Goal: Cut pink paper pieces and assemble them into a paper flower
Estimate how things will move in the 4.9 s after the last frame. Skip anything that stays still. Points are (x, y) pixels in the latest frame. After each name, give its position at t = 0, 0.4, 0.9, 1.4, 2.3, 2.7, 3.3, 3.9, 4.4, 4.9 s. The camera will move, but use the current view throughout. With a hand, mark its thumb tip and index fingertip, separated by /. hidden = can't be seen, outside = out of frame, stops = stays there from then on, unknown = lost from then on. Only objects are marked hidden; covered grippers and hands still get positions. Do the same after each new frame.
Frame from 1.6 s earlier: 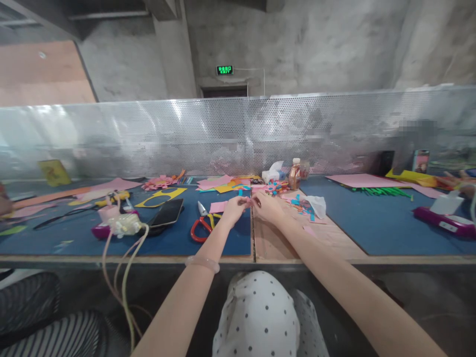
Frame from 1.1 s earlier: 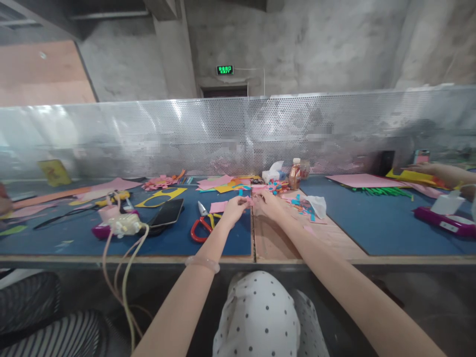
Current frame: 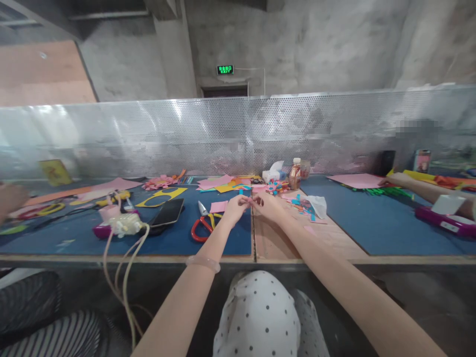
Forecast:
right hand: (251, 200)/(254, 204) (251, 202)/(252, 208) (256, 198)/(256, 206) (250, 211)/(253, 209) (256, 202)/(255, 204) (255, 202)/(255, 204) (256, 200)/(253, 204) (258, 198)/(254, 201) (255, 202)/(255, 202) (251, 204)/(248, 197)

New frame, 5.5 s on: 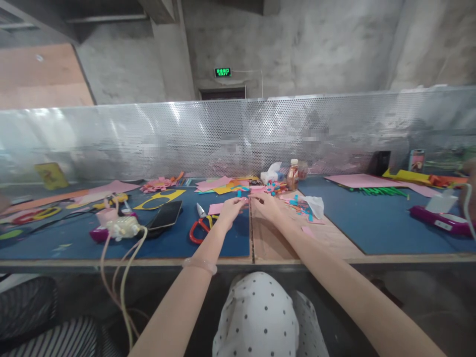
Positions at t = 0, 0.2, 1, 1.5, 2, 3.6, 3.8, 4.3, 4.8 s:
pink paper square: (216, 208) (216, 208) (216, 208) (216, 208) (216, 208) (216, 208) (216, 208) (221, 207) (225, 205)
left hand: (248, 198)/(250, 201) (248, 200)/(250, 201) (251, 201)/(253, 202) (252, 200)/(254, 205) (256, 204)/(256, 207) (259, 209)/(261, 212) (250, 195)/(253, 203) (221, 202)/(214, 196) (228, 209)/(220, 200)
right hand: (254, 198)/(247, 197) (251, 199)/(250, 202) (252, 200)/(251, 203) (251, 202)/(253, 207) (254, 203)/(258, 206) (256, 205)/(259, 210) (258, 197)/(263, 202) (251, 200)/(256, 207) (246, 194)/(250, 204)

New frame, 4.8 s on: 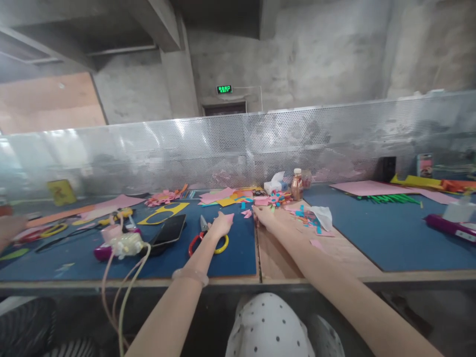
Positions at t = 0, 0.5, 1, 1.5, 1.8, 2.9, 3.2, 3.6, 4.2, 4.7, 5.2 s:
pink paper square: (228, 218) (226, 218) (233, 210) (237, 212) (236, 209) (232, 212) (238, 210) (257, 199) (254, 201) stops
left hand: (231, 222)/(222, 213) (225, 216)/(224, 217) (236, 212)/(239, 213) (233, 205)/(233, 208) (234, 207)/(235, 208) (238, 214)/(238, 210) (241, 211)/(241, 210) (255, 196)/(256, 197) (252, 202)/(253, 201) (253, 200)/(255, 200) (256, 200)/(257, 203)
right hand: (249, 206)/(253, 216) (248, 208)/(249, 216) (246, 205)/(246, 213) (243, 211)/(245, 207) (245, 207)/(242, 207) (237, 214)/(231, 210) (242, 211)/(242, 216) (261, 193)/(259, 202) (262, 194)/(258, 200) (255, 202)/(254, 198) (252, 207)/(252, 207)

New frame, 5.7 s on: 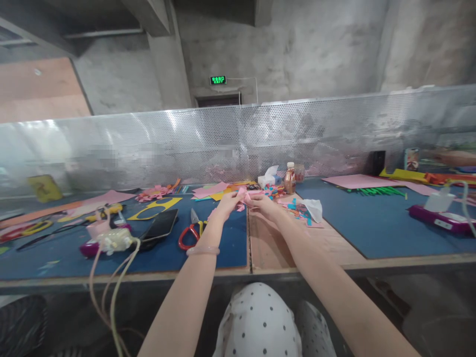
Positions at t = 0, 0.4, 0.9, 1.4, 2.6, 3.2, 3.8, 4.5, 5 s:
pink paper square: (244, 194) (250, 192) (250, 192) (245, 188) (255, 192) (255, 189) stops
left hand: (247, 193)/(246, 196) (248, 195)/(248, 195) (247, 195)/(246, 197) (241, 191)/(241, 193) (259, 200)/(252, 197) (254, 195)/(250, 194) stops
right hand: (246, 201)/(246, 202) (247, 198)/(249, 198) (245, 198)/(248, 200) (257, 185)/(252, 195) unknown

